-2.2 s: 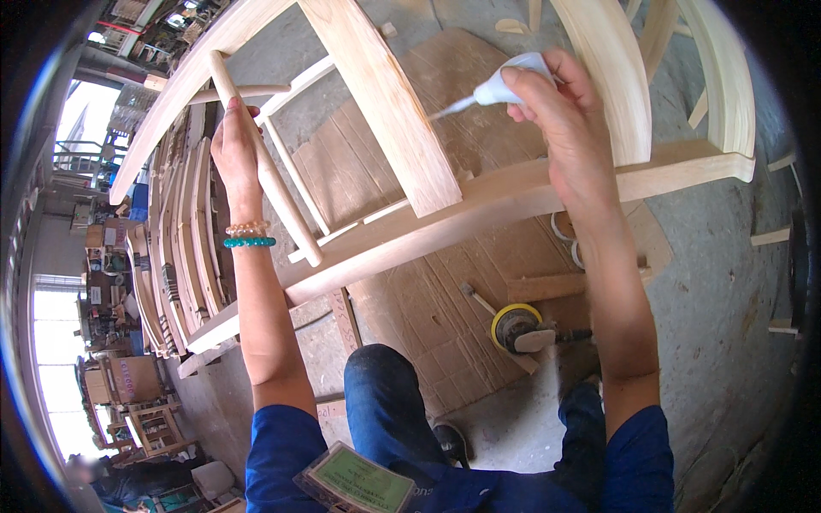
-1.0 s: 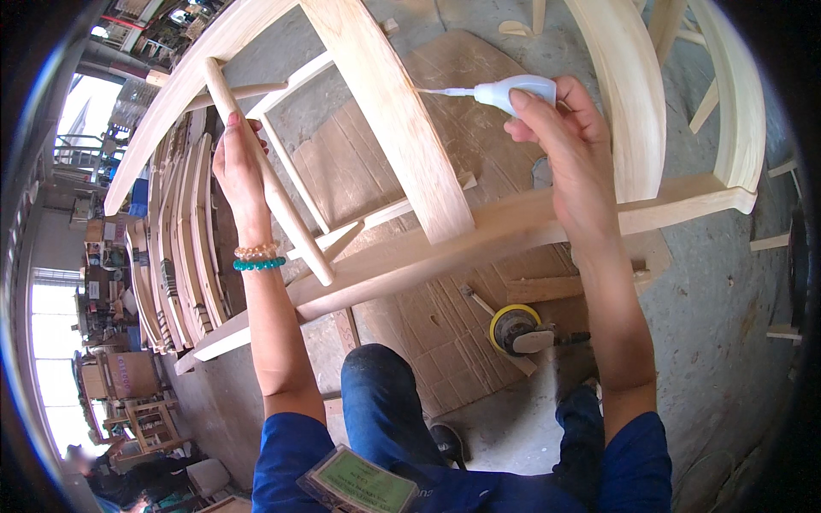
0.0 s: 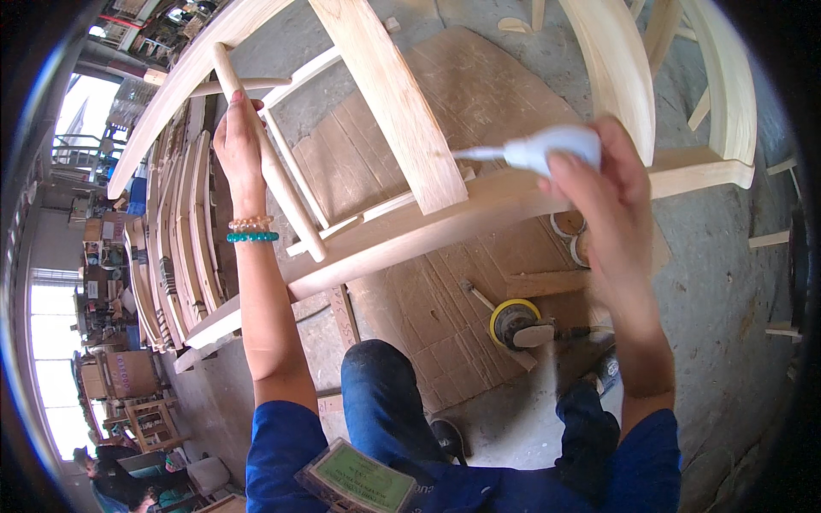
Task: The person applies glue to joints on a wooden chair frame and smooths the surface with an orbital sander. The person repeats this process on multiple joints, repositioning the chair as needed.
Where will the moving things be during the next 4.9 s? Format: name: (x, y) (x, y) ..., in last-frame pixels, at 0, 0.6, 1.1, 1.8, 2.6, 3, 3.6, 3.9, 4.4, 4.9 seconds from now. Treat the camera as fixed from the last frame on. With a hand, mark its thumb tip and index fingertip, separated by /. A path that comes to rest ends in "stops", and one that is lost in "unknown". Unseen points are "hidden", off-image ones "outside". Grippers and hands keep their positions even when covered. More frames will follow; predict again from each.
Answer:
wooden chair frame: (395, 105) (403, 101) (391, 87) (390, 69) (408, 106) (405, 102) (409, 107) (406, 104) (413, 110) (421, 116)
small white glue bottle: (552, 150) (588, 313) (586, 302) stops
orbital sander with yellow pad: (520, 326) (520, 326) (505, 337) (416, 106) (378, 42) (391, 66) (357, 43) (356, 31) (351, 37) (360, 44)
right hand: (552, 163)/(560, 146) (586, 321)/(591, 307) (522, 356)/(495, 331) (463, 155)/(374, 95) (392, 69)/(330, 8) (409, 85)/(331, 32) (364, 55)/(313, 5) (371, 45)/outside (370, 54)/(311, 1) (358, 58)/(311, 7)

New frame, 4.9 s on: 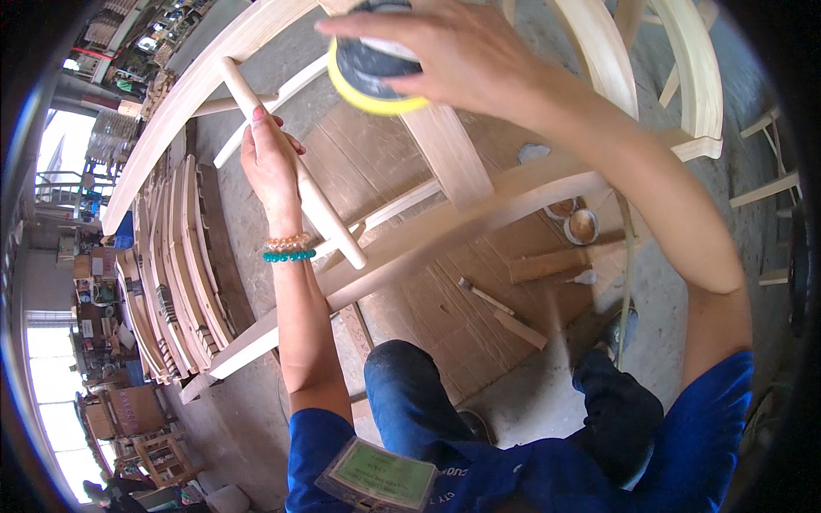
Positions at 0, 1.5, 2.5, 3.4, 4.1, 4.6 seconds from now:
wooden chair frame: (430, 122) (424, 125) (409, 122) (411, 107) (418, 112) (438, 107)
orbital sander with yellow pad: (380, 58) (395, 52) (438, 89) outside (343, 65) (375, 67)
left hand: (256, 109)/(282, 120) (250, 113)/(277, 122) (247, 111)/(274, 120) (253, 113)/(282, 121) (255, 108)/(281, 121) (266, 94)/(291, 111)
right hand: (389, 72)/(345, 23) (418, 74)/(365, 20) (486, 89)/(512, 5) outside (356, 77)/(279, 44) (377, 83)/(319, 38)

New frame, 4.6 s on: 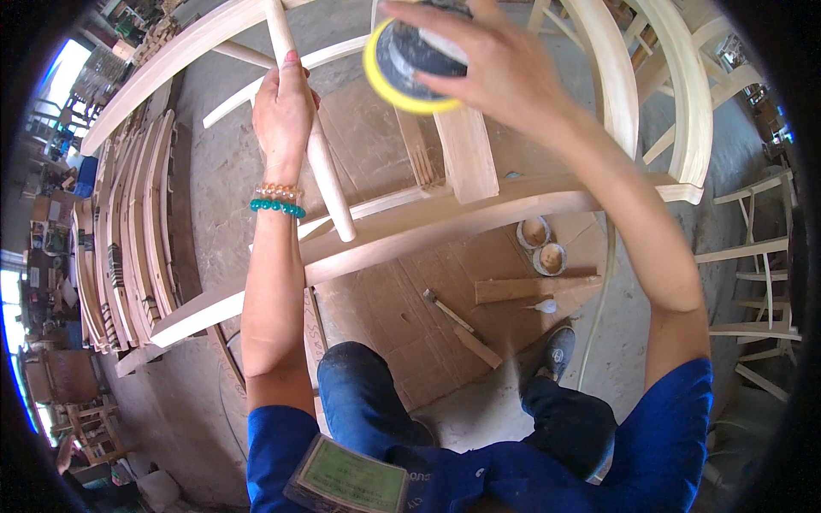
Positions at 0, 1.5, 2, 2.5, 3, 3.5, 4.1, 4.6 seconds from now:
wooden chair frame: (455, 113) (445, 104) (426, 90) (410, 87) (453, 97) (437, 186) (536, 130) (351, 145)
orbital sander with yellow pad: (417, 58) (439, 58) (513, 253) (472, 334) stops
left hand: (292, 53)/(306, 80) (281, 49)/(294, 75) (274, 57)/(284, 84) (274, 58)/(281, 88) (482, 150)/(399, 97) (457, 150)/(479, 159) (710, 145)/(631, 95) (208, 196)/(264, 136)
right hand: (422, 72)/(389, 10) (450, 64)/(421, 0) (550, 299)/(576, 218) (486, 342)/(464, 332) (539, 242)/(504, 223) (482, 261)/(446, 298) (556, 139)/(521, 136) outside

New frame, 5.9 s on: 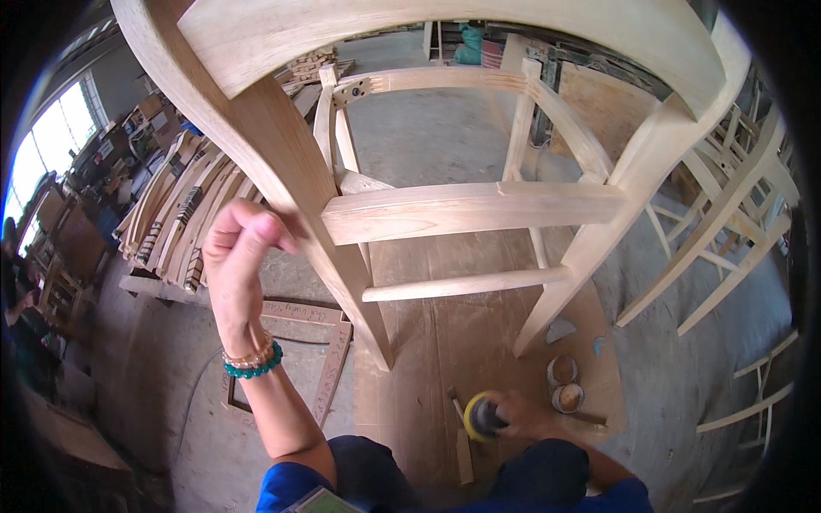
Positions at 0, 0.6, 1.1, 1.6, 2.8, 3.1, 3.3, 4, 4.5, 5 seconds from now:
orbital sander with yellow pad: (486, 416) (544, 190) (507, 148) (513, 141) (520, 145) (525, 146) (518, 144) (538, 151) (515, 153) (504, 147)
left hand: (270, 229)/(274, 226) (363, 265)/(367, 250) (356, 262)/(361, 245) (364, 265)/(369, 247) (360, 266)/(367, 245) stops
right hand: (494, 432)/(485, 398) (546, 194)/(505, 98) (499, 153)/(467, 79) (497, 147)/(479, 80) (509, 149)/(484, 76) (513, 150)/(493, 76) (507, 150)/(486, 80) (526, 158)/(510, 83) (506, 159)/(474, 83) (493, 150)/(470, 78)

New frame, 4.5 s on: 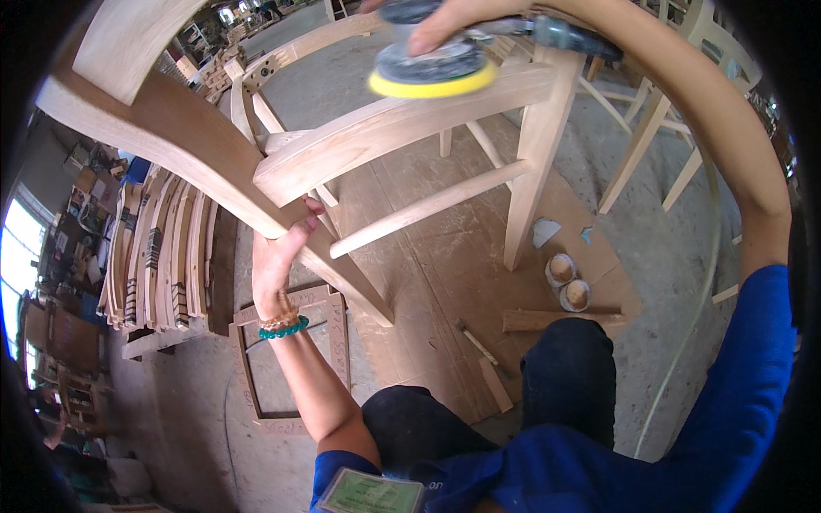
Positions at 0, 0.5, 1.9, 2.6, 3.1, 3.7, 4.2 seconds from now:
orbital sander with yellow pad: (430, 58) (418, 56) (500, 57) (457, 49) (437, 57) (453, 60) (593, 292)
left hand: (311, 224)/(312, 204) (312, 224)/(315, 204) (300, 223)/(301, 204) (310, 219)/(306, 196) (311, 220)/(308, 194) (316, 220)/(314, 195) (296, 174)/(288, 163)
right hand: (420, 62)/(369, 10) (405, 60)/(364, 7) (492, 57)/(439, 6) (444, 54)/outside (426, 57)/outside (445, 62)/(391, 6) (598, 309)/(593, 250)

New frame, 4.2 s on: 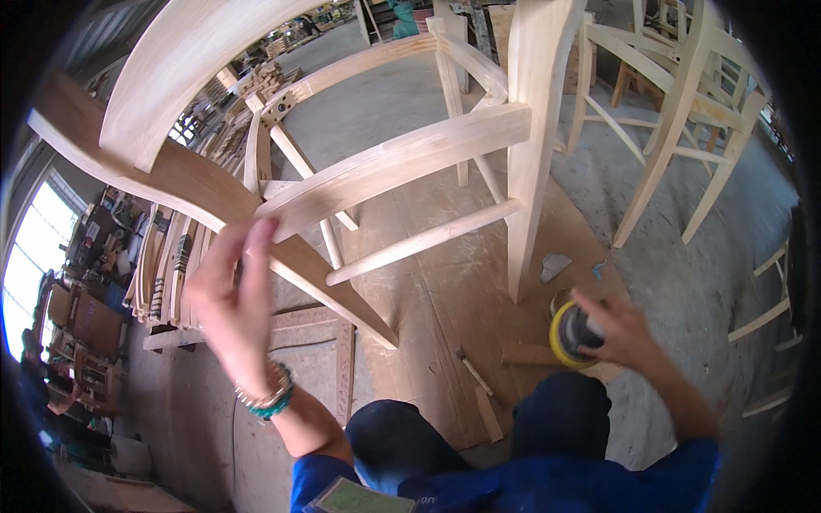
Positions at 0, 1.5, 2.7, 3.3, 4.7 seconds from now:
wooden chair frame: (398, 162) (398, 162) (389, 165) (384, 166) (402, 190)
orbital sander with yellow pad: (577, 332) (464, 421) stops
left hand: (269, 227)/(266, 216) (284, 161)/(285, 141) (320, 158)/(322, 171) (323, 159)/(322, 174) (288, 166)/(281, 154)
right hand: (583, 350)/(577, 291) (514, 367)/(514, 364) (437, 137)/(434, 127) (402, 144)/(410, 140) (556, 391)/(556, 378)

